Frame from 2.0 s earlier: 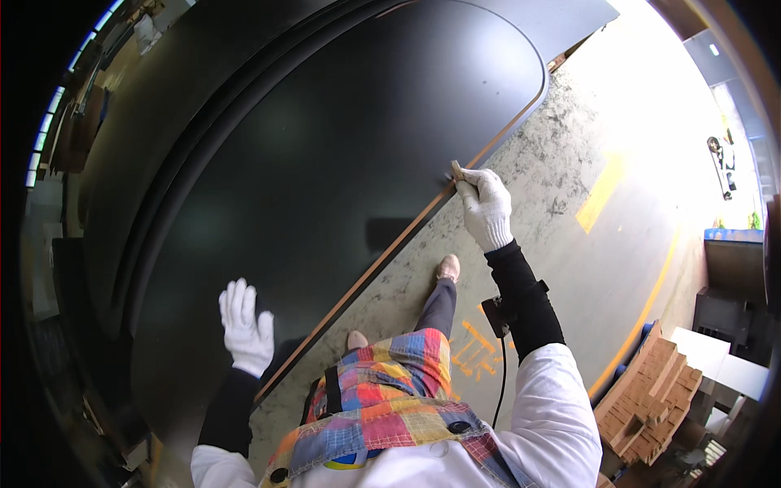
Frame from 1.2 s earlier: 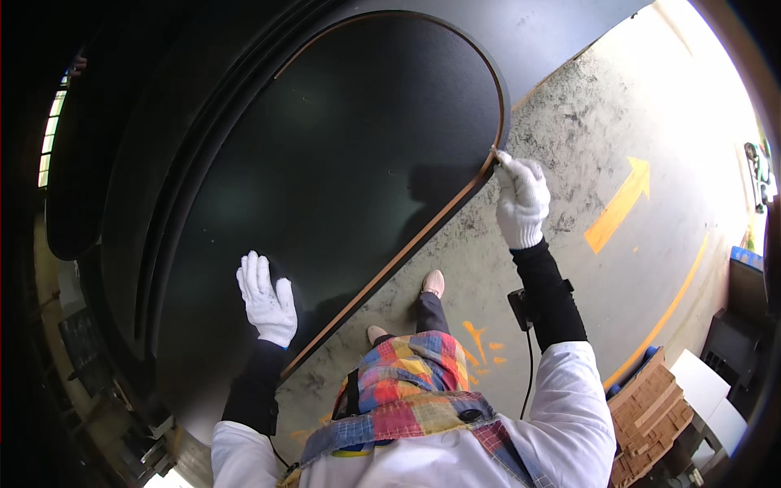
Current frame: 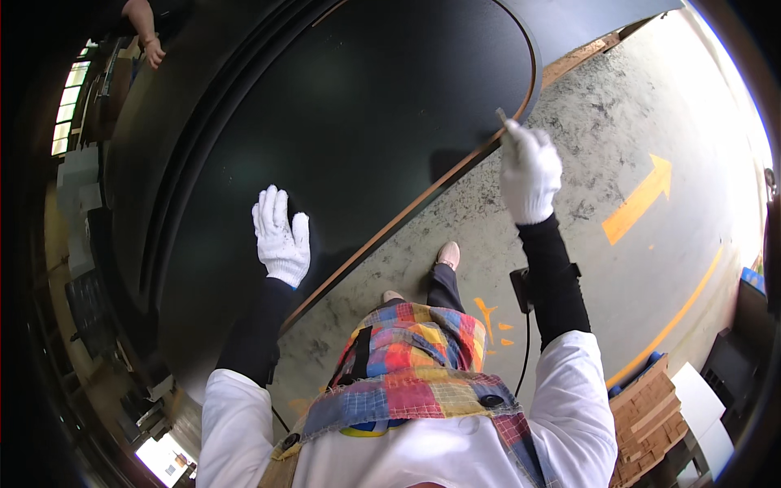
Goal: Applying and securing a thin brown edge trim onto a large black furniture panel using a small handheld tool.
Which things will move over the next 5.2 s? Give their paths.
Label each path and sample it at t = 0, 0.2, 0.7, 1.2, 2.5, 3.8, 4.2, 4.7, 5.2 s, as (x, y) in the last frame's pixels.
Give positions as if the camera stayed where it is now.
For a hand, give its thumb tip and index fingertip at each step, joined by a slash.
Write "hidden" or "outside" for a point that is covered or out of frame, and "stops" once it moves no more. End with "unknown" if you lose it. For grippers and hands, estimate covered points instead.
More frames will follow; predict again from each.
large black rounded panel with brown trim: (336, 144) (336, 144) (336, 144) (336, 144) (336, 144) (336, 144) (336, 144) (334, 150) (338, 167)
small flat brownish hand tool: (502, 117) (400, 193) (416, 181) (411, 198) (318, 279) (301, 300) (406, 185) (504, 107) (557, 87)
left hand: (298, 214)/(281, 190) (301, 214)/(282, 191) (307, 207)/(287, 185) (284, 265)/(269, 245) (262, 275)/(254, 259) (259, 275)/(252, 260) (263, 271)/(250, 256) (395, 240)/(373, 198) (378, 234)/(385, 199)
right hand: (498, 141)/(500, 127) (424, 208)/(418, 194) (431, 193)/(427, 182) (412, 215)/(412, 208) (331, 286)/(326, 281) (314, 304)/(310, 302) (409, 200)/(412, 193) (506, 120)/(508, 113) (560, 95)/(560, 86)

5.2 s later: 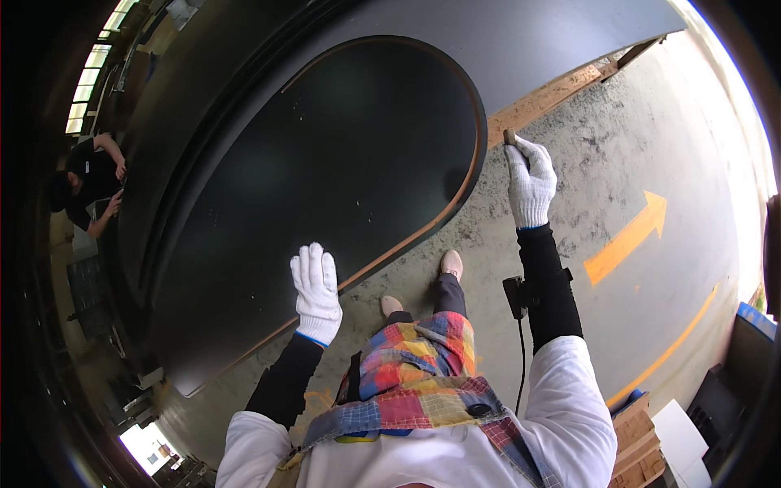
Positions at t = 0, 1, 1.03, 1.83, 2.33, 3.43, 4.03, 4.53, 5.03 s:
large black rounded panel with brown trim: (315, 201) (337, 200) (336, 199) (333, 200) (330, 203) (307, 224) (300, 235) (313, 220) (326, 214)
small flat brownish hand tool: (509, 138) (485, 178) (484, 179) (480, 187) (463, 220) (397, 271) (475, 215) (493, 175) (502, 190)
left hand: (326, 278)/(328, 251) (327, 312)/(330, 277) (327, 312)/(330, 277) (323, 309)/(326, 277) (324, 312)/(325, 278) (299, 324)/(296, 299) (298, 313)/(300, 293) (294, 327)/(294, 301) (293, 328)/(293, 302)
right hand: (511, 147)/(513, 136) (491, 186)/(490, 170) (493, 182)/(491, 167) (494, 196)/(489, 181) (477, 228)/(475, 210) (418, 285)/(407, 274) (473, 236)/(471, 222) (495, 191)/(495, 177) (500, 204)/(501, 188)

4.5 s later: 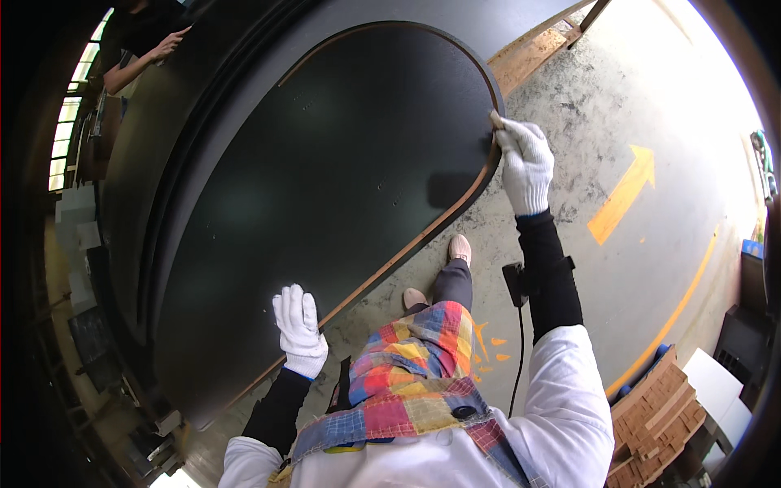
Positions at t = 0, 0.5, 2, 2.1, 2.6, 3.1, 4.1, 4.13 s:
large black rounded panel with brown trim: (317, 201) (329, 196) (297, 214) (291, 222) (288, 237) (292, 242) (316, 211) (315, 216)
small flat brownish hand tool: (495, 120) (507, 134) (342, 287) (401, 226) (336, 292) (348, 280) (489, 82) (490, 87)
left hand: (310, 326)/(307, 292) (309, 327)/(306, 292) (310, 313)/(308, 281) (311, 310)/(309, 279) (315, 308)/(310, 279) (319, 305)/(312, 279) (345, 293)/(340, 266) (346, 297)/(341, 271)
right hand: (501, 136)/(498, 121) (507, 149)/(506, 131) (364, 276)/(361, 271) (410, 239)/(409, 230) (350, 292)/(352, 280) (378, 282)/(365, 275) (498, 81)/(488, 88) (497, 91)/(488, 98)

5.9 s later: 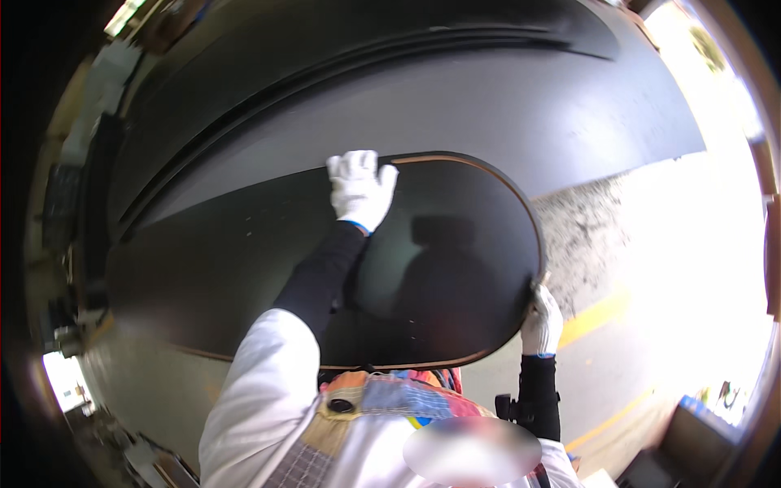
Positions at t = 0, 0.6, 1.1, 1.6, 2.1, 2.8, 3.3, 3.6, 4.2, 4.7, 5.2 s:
large black rounded panel with brown trim: (336, 262) (381, 276) (387, 282) (390, 281) (392, 281) (383, 280) (374, 280) (374, 275) (373, 274) (360, 284) (341, 301)
small flat brownish hand tool: (537, 285) (524, 212) (515, 254) (514, 265) (516, 277) (515, 260) (511, 277) (505, 300) (489, 356) (552, 305) (531, 238)
left hand: (388, 169)/(370, 161) (403, 185)/(389, 157) (390, 192)/(382, 163) (390, 193)/(382, 165) (385, 190)/(379, 163) (380, 183)/(370, 159) (374, 176)/(364, 152) (372, 169)/(362, 146) (397, 166)/(388, 139) (493, 219)/(488, 188) (315, 200)/(306, 184)
right hand: (537, 291)/(532, 283) (534, 218)/(529, 205) (535, 255)/(516, 243) (529, 265)/(517, 251) (529, 275)/(519, 263) (528, 271)/(525, 254) (524, 286)/(522, 271) (514, 310)/(514, 295) (495, 366)/(498, 353) (554, 316)/(555, 303) (533, 246)/(534, 247)

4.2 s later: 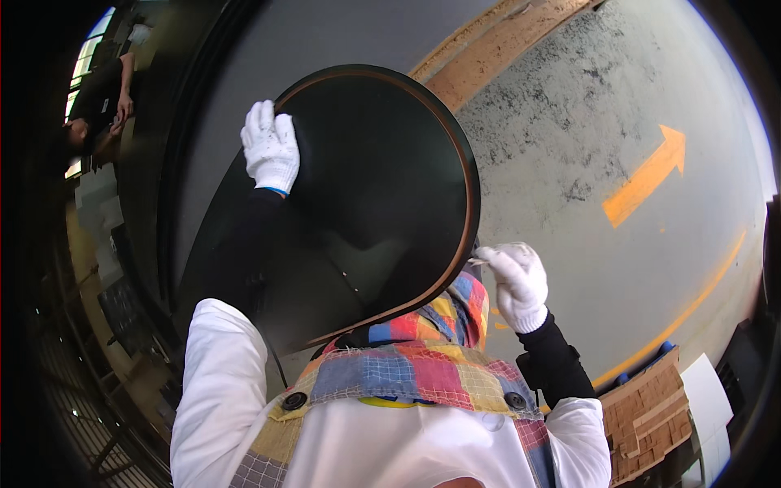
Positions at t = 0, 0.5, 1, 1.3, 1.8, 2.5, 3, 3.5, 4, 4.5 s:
large black rounded panel with brown trim: (330, 220) (301, 240) (316, 258) (304, 263) (300, 265) (300, 267) (291, 266) (289, 264) (286, 262) (282, 263)
small flat brownish hand tool: (476, 260) (527, 165) (455, 94) (460, 89) (494, 82) (461, 79) (306, 144) (328, 132) (352, 115) (369, 119)
left hand: (287, 116)/(268, 101) (399, 100)/(370, 75) (252, 188)/(240, 180) (272, 181)/(255, 173) (297, 181)/(276, 163) (298, 179)/(279, 163) (306, 182)/(283, 161) unknown
right hand: (494, 269)/(482, 254) (537, 179)/(531, 161) (458, 102)/(469, 103) (460, 94)/(473, 95) (490, 83)/(503, 88) (457, 85)/(469, 82) (309, 148)/(323, 141) (330, 137)/(345, 132) (350, 122)/(367, 122) (364, 120)/(384, 123)

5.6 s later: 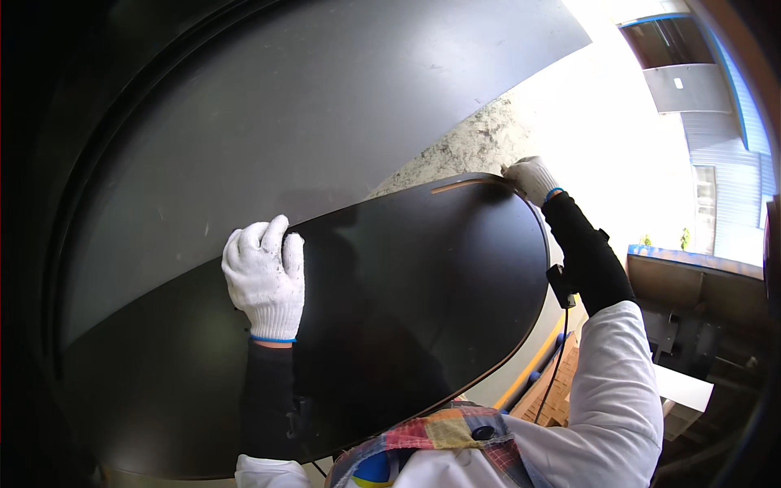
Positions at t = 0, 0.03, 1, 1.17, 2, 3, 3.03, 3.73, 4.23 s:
large black rounded panel with brown trim: (336, 342) (340, 339) (349, 331) (351, 332) (359, 304) (345, 327) stops
small flat brownish hand tool: (505, 172) (507, 168) (515, 183) (520, 187) (457, 159) (512, 183) (520, 193) (501, 172) (469, 158)
left hand: (293, 235)/(283, 219) (298, 232)/(288, 216) (277, 241)/(271, 226) (277, 239)/(271, 224) (268, 243)/(260, 231) stops
right hand: (500, 176)/(503, 175) (507, 177)/(511, 175) (506, 187)/(511, 200) (508, 190)/(512, 198) (453, 161)/(455, 167) (499, 184)/(504, 200) (513, 195)/(520, 211) (502, 169)/(498, 178) (473, 157)/(473, 163)

